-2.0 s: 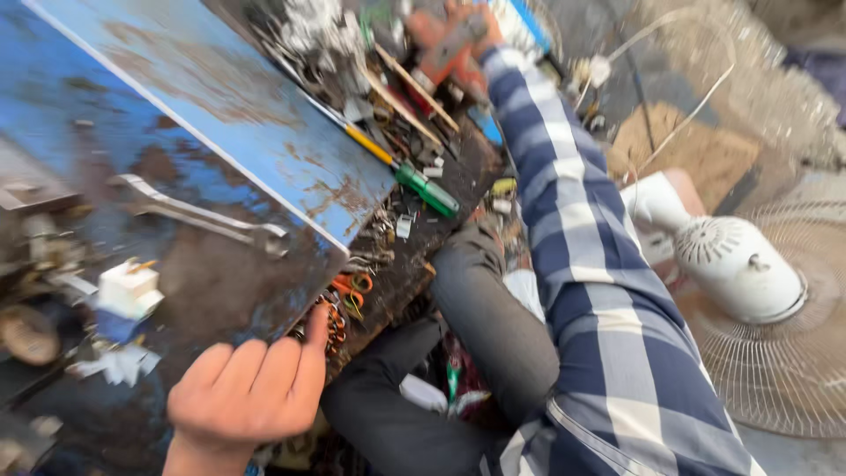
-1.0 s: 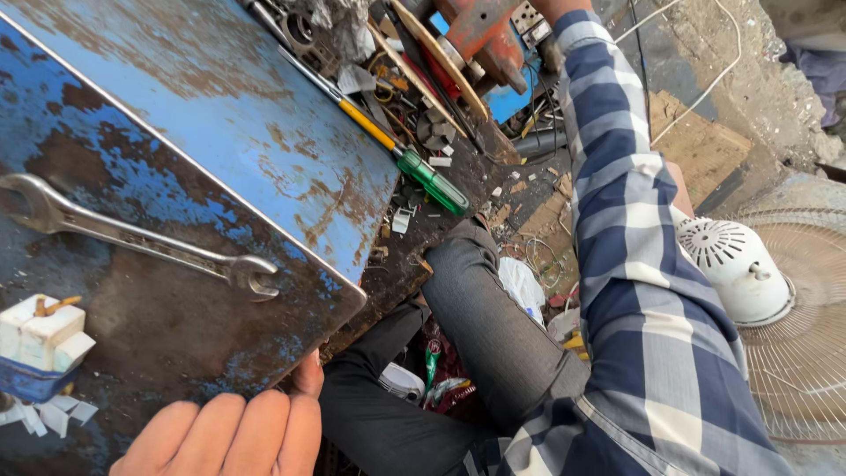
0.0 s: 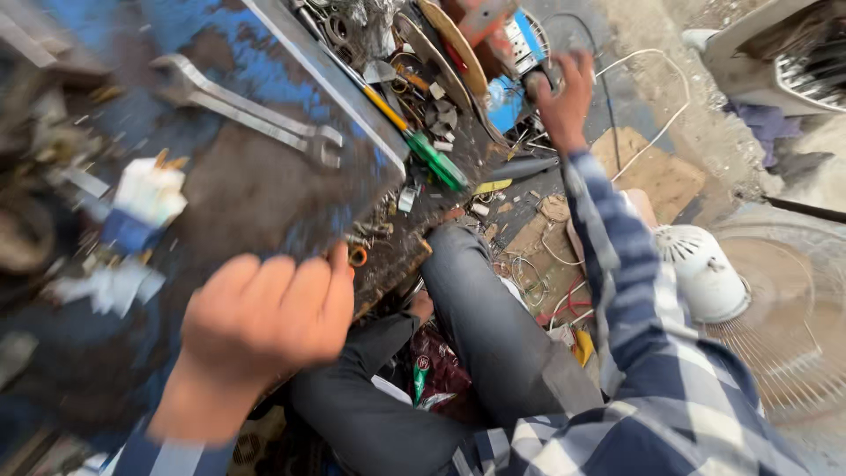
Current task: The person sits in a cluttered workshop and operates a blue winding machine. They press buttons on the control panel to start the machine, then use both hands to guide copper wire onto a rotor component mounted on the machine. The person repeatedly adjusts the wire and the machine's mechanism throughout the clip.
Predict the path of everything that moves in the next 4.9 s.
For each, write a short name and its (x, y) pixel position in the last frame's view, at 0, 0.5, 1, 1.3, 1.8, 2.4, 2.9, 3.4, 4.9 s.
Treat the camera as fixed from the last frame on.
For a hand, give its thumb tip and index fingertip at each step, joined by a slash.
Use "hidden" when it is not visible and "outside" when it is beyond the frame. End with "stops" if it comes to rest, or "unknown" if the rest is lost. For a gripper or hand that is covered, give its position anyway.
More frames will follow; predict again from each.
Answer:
left hand: (328, 248)/(302, 301) (410, 363)/(388, 360) (251, 291)/(203, 281) (246, 262)/(194, 256) (236, 266)/(193, 264) (230, 274)/(192, 273) (251, 260)/(208, 256) (219, 270)/(175, 268) (224, 266)/(186, 261)
right hand: (554, 80)/(570, 59) (516, 264)/(521, 216) (429, 254)/(425, 241) (441, 251)/(433, 239) (432, 251)/(427, 241) (442, 242)/(436, 231) (445, 241)/(438, 230) (440, 239)/(433, 229) (436, 244)/(429, 232)

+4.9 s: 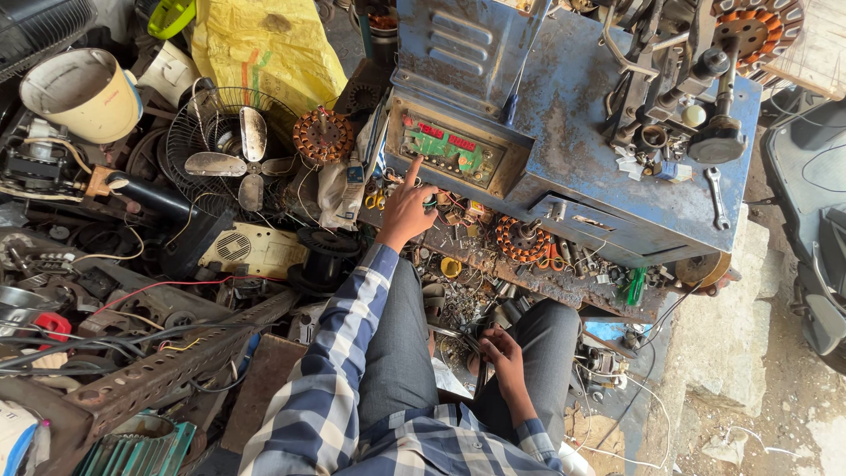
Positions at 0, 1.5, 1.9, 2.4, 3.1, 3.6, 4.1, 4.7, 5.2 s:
copper-wound stator on a metal shaft: (753, 30) (753, 30) (753, 30) (753, 30) (753, 30) (753, 30) (753, 30) (720, 28) (684, 79)
left hand: (434, 212)/(433, 191) (423, 199)/(423, 191) (378, 92)/(361, 75) (373, 67)/(380, 72) (370, 70)/(371, 73) (418, 255)/(416, 254) (458, 280)/(457, 270) (449, 298)/(447, 287) (502, 245)/(502, 219)
right hand: (484, 340)/(484, 333) (485, 337)/(483, 330) (489, 336)/(489, 329) (502, 333)/(502, 327) (500, 333)/(497, 332) (603, 271)/(601, 271) (808, 38)/(825, 24) (735, 23)/(746, 9) (712, 69)/(710, 60)

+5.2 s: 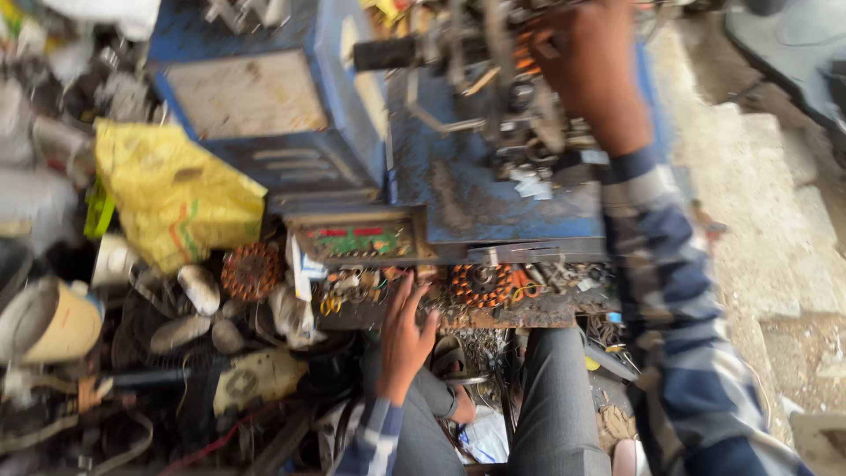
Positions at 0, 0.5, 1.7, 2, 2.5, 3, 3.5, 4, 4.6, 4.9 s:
copper-wound stator on a metal shaft: (539, 50) hidden (516, 158) (513, 161) stops
left hand: (436, 308)/(424, 282) (419, 288)/(400, 262) (201, 279)/(226, 284) (173, 199)/(192, 205) (186, 196)/(204, 204) (185, 197)/(196, 204) (185, 198)/(195, 204) (179, 188)/(194, 196) (184, 195)/(193, 207) (184, 195)/(193, 207)
right hand: (546, 47)/(539, 39) (616, 156)/(618, 150) (502, 138)/(520, 94) (502, 142)/(520, 101) (506, 145)/(522, 107) stops

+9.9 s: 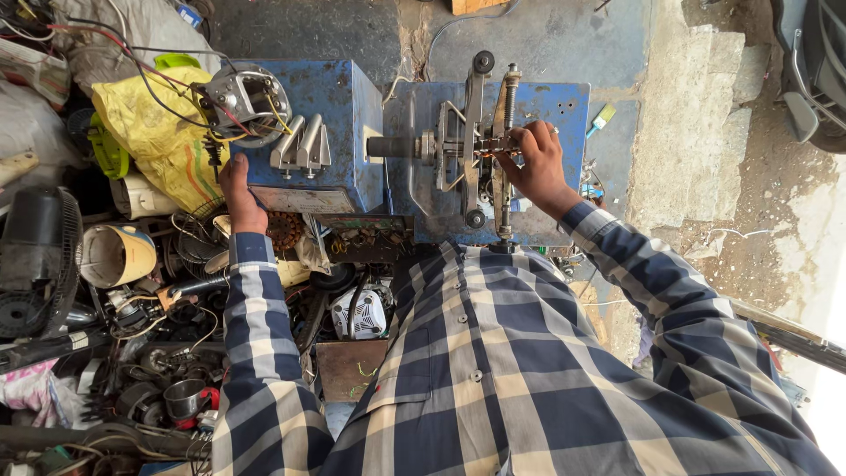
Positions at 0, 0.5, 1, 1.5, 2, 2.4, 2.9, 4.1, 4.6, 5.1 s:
left hand: (237, 160)/(237, 153) (238, 158)/(234, 153) (238, 159)/(230, 157) (238, 162)/(230, 158) (242, 161)/(230, 153) (252, 167)/(257, 158) (247, 163)/(233, 149) (237, 160)/(226, 153) stops

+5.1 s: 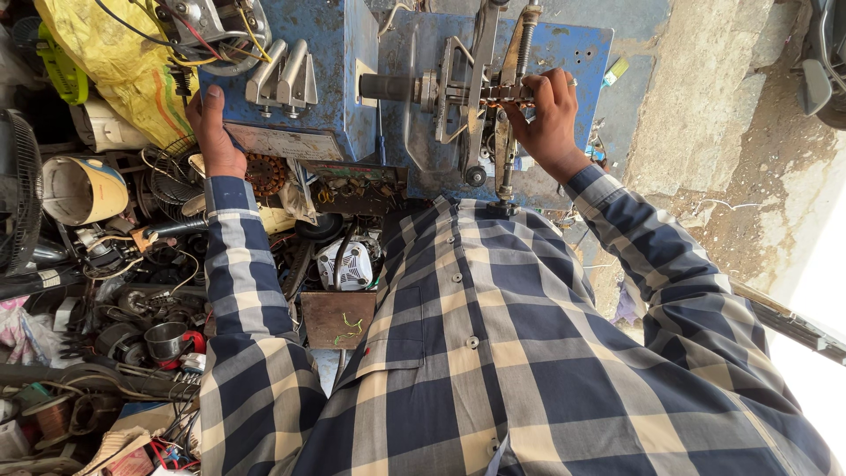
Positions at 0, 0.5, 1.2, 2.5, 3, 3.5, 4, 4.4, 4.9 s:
copper-wound stator on a metal shaft: (510, 94) (512, 92) (508, 93) (525, 85) (550, 83) (554, 75) (557, 63) (564, 57) (564, 64)
left hand: (214, 94)/(203, 87) (216, 93)/(202, 86) (214, 92)/(205, 79) (221, 98)/(205, 85) (477, 78)/(486, 49) (515, 68)/(522, 59) (530, 115)/(535, 111) (547, 49)/(541, 41) (565, 29)/(557, 25)
right hand: (508, 103)/(526, 82) (507, 101)/(525, 80) (507, 101)/(521, 76) (534, 102)/(566, 66) (516, 90)/(564, 58) (571, 72)/(577, 58) (565, 94)/(563, 79) (542, 103)/(554, 70) (580, 77)/(580, 53)

